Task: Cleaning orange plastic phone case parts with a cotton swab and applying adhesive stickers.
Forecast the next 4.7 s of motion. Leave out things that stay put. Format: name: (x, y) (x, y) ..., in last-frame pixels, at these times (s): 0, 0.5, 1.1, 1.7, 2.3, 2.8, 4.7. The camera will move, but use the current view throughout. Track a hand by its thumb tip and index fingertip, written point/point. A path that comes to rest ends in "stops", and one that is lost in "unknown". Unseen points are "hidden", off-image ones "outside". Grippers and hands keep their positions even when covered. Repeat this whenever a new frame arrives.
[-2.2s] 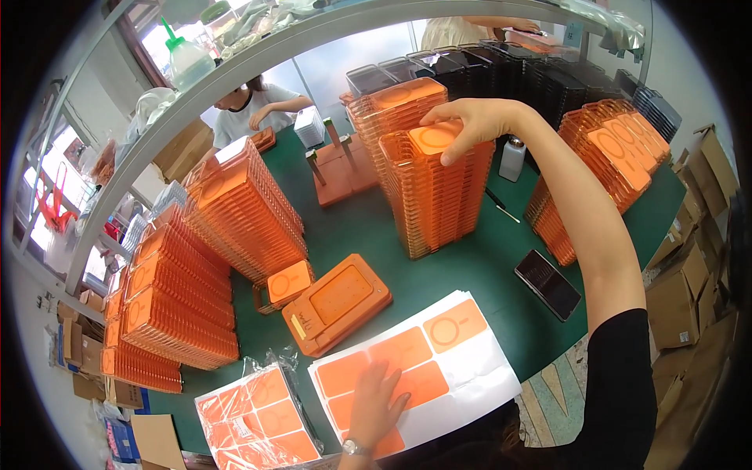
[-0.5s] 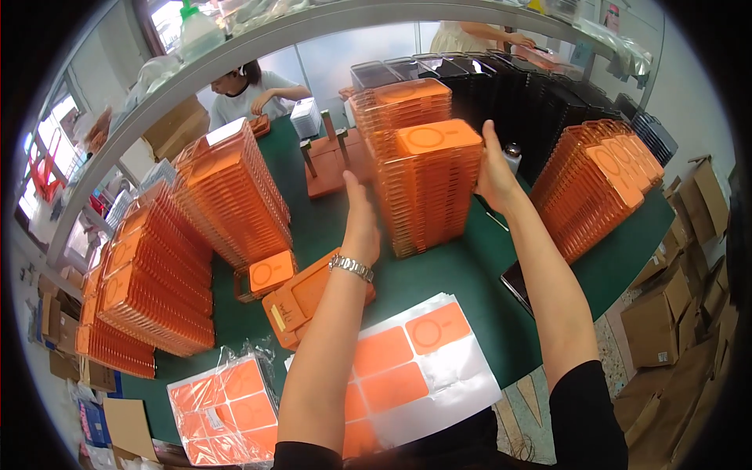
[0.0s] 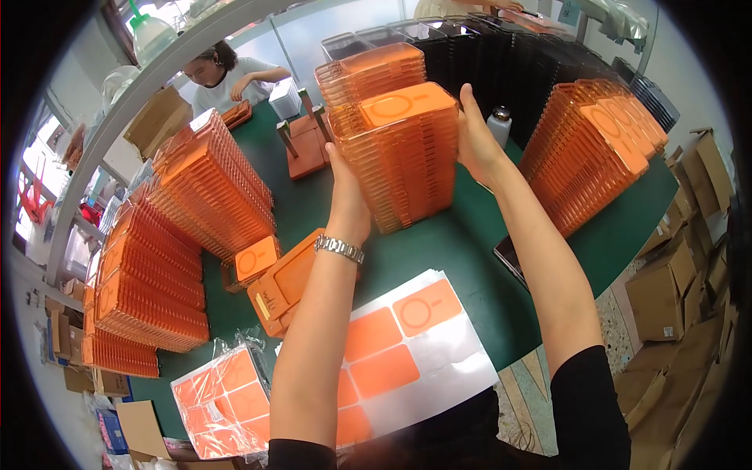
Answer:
orange rectangular sticker: (384, 370) (384, 370) (384, 370) (384, 370) (384, 368) (379, 376) (297, 273)
left hand: (327, 141)/(371, 135) (340, 229)/(350, 213) (409, 428)/(408, 412) (408, 426)/(409, 413) (409, 426)/(410, 411) (349, 389)/(349, 362) (223, 294)/(225, 291)
right hand: (467, 85)/(433, 97) (458, 203)/(455, 177) (406, 389)/(396, 374) (408, 387)/(397, 374) (399, 392)/(395, 383) (391, 386)/(380, 375) (298, 296)/(311, 292)

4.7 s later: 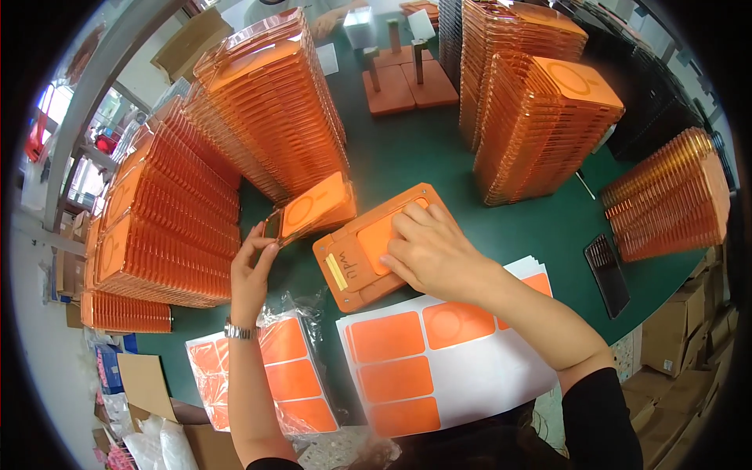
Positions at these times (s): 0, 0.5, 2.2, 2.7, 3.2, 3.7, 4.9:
clear orange phone case: (305, 210) (372, 219) (328, 217) (323, 226) (334, 223) (386, 236) (380, 222)
orange rectangular sticker: (394, 235) (418, 229) (398, 232) (398, 231) (398, 237) hidden hidden
left hand: (272, 244)/(274, 240) (326, 260)/(328, 259) (285, 278)/(295, 277) (281, 287)/(288, 282) (291, 282)/(296, 275) (358, 283)/(351, 274) (346, 267)/(276, 211)
right hand: (390, 264)/(405, 260) (418, 259)/(435, 263) (392, 256)/(396, 256) (379, 254)/(394, 252) (394, 208)/(400, 206) (423, 183)/(424, 195) (413, 255)/(379, 162)

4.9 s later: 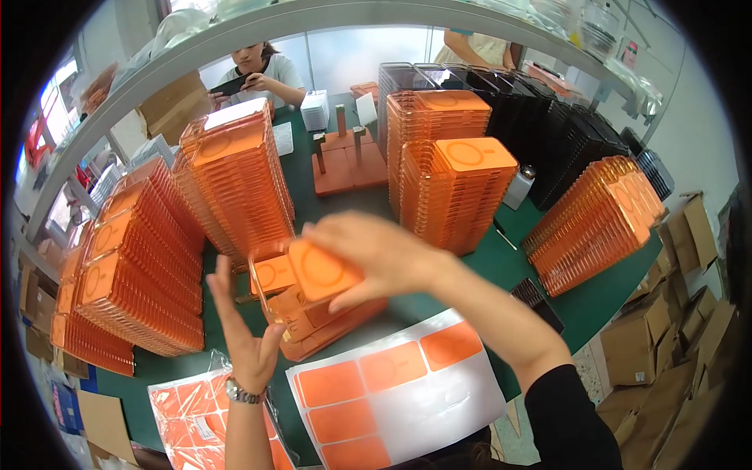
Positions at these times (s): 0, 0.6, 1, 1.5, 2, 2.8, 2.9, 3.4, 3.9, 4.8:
clear orange phone case: (310, 277) (459, 144) (461, 145) hidden hidden hidden hidden hidden (471, 146) (471, 146)
white sticker backing sheet: (397, 394) (397, 394) (397, 394) (386, 401) (389, 408) (392, 413) (391, 413) (392, 410) (401, 425) (391, 398)
orange rectangular sticker: (355, 455) (355, 455) (355, 455) (355, 455) (355, 455) (355, 455) (355, 455) (355, 459) (338, 430) (336, 294)
left hand: (287, 315)/(234, 267) (325, 401)/(315, 372) (335, 408)/(329, 385) (340, 454)/(338, 448) outside/(400, 462) outside/(395, 463) outside/(394, 463) outside/(395, 468) outside (220, 334)/(218, 323)
right hand: (338, 304)/(310, 233) (482, 176)/(460, 128) (487, 176)/(461, 126) (401, 413)/(388, 399) (392, 461)/(379, 452) (402, 466)/(388, 460) (403, 467)/(388, 461) (397, 465)/(388, 460) (355, 408)/(354, 405) (354, 261)/(352, 254)

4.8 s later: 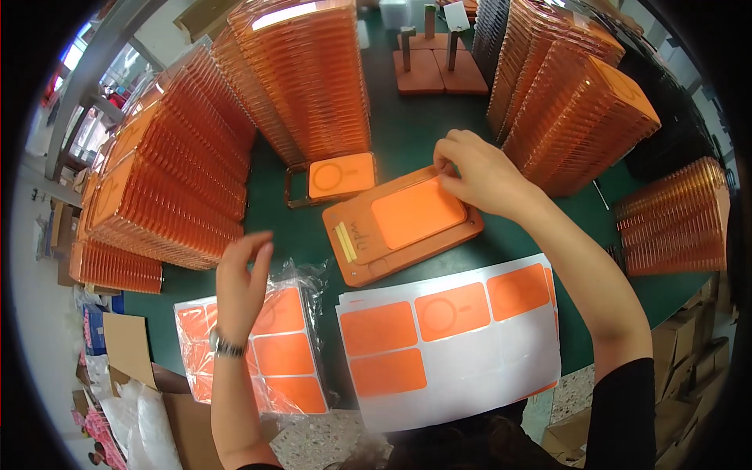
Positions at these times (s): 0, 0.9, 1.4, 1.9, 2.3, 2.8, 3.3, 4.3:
clear orange phone case: (331, 179) (343, 177) (402, 211) (401, 212) (397, 221) (615, 44) (592, 67) (623, 111)
left hand: (267, 248)/(265, 233) (306, 229)/(303, 227) (363, 260)/(340, 211) (353, 258)/(325, 208) (365, 263)/(348, 203) (366, 353)/(346, 298) (390, 370)/(385, 339) (406, 392)/(381, 350)
right hand: (450, 175)/(448, 167) (470, 147)/(460, 143) (441, 170)/(446, 188) (444, 223)/(441, 164) (429, 251)/(405, 178) (639, 98)/(623, 13) (623, 123)/(600, 53) (433, 387)/(426, 371)

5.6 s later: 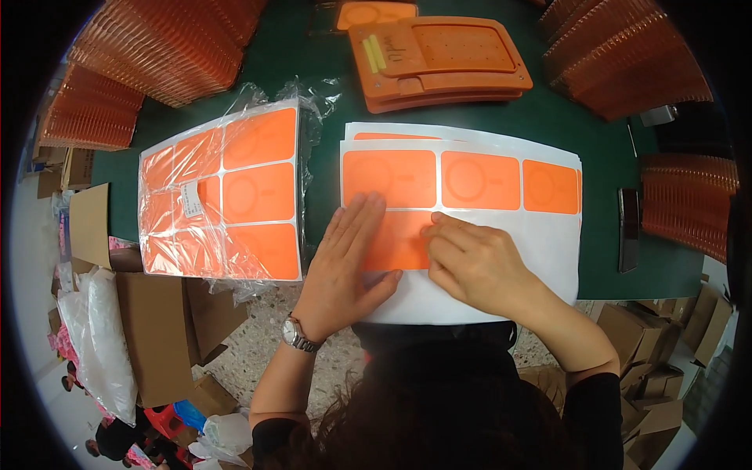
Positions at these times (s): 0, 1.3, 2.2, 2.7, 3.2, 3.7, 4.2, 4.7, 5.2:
clear orange phone case: (364, 15) (364, 15) (364, 15) (364, 15) (364, 15) (364, 15) (364, 15) (364, 23) outside
white sticker backing sheet: (461, 233) (455, 225) (466, 227) (466, 227) (478, 252) (471, 251) (471, 223) stops
orange rectangular sticker: (391, 241) (390, 230) (400, 212) (400, 244) (412, 263) (576, 211) (464, 45) (462, 50) (467, 45)
left hand: (393, 270)/(381, 199) (401, 276)/(349, 192) (395, 274)/(385, 220) (358, 218)/(341, 178) (371, 239)/(362, 187) (356, 229)/(357, 204) (271, 65)/(265, 44) (311, 49)/(309, 41) (285, 48)/(287, 48)
right hand: (436, 264)/(440, 256) (424, 254)/(432, 248) (451, 255)/(458, 252) (432, 259)/(426, 238) (405, 246)/(398, 231) (612, 230)/(633, 228) (466, 106)/(454, 69) (454, 110)/(451, 85) (421, 81)/(433, 85)

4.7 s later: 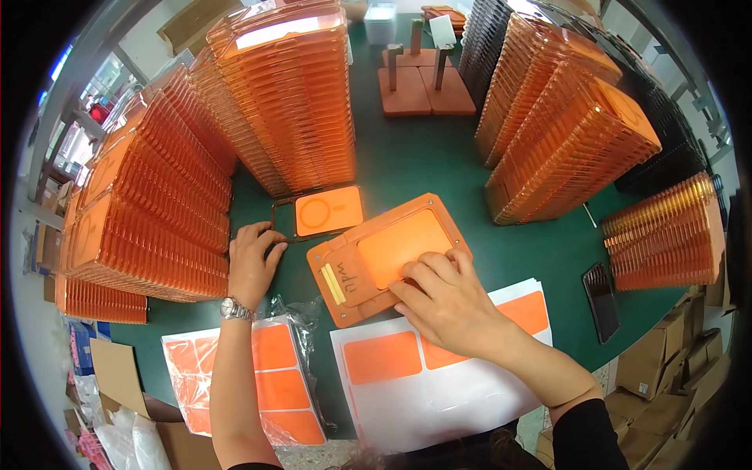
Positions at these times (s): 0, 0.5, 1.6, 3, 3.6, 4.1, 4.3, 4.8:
clear orange phone case: (318, 213) (296, 213) (469, 305) (388, 247) (383, 247) (388, 247) (377, 256) (631, 189)
left hand: (281, 247)/(277, 238) (261, 273)/(262, 270) (416, 324)/(434, 259) (372, 292)/(349, 232) (338, 289)/(305, 248) (340, 292)/(312, 243) (351, 303)/(326, 241) (410, 367)/(390, 310)
right hand: (409, 307)/(401, 289) (377, 286)/(388, 287) (444, 198)/(430, 201) (463, 201)/(445, 213) (420, 201)/(432, 219) (431, 263)/(423, 196) (411, 284)/(389, 218) (677, 224)/(586, 172)

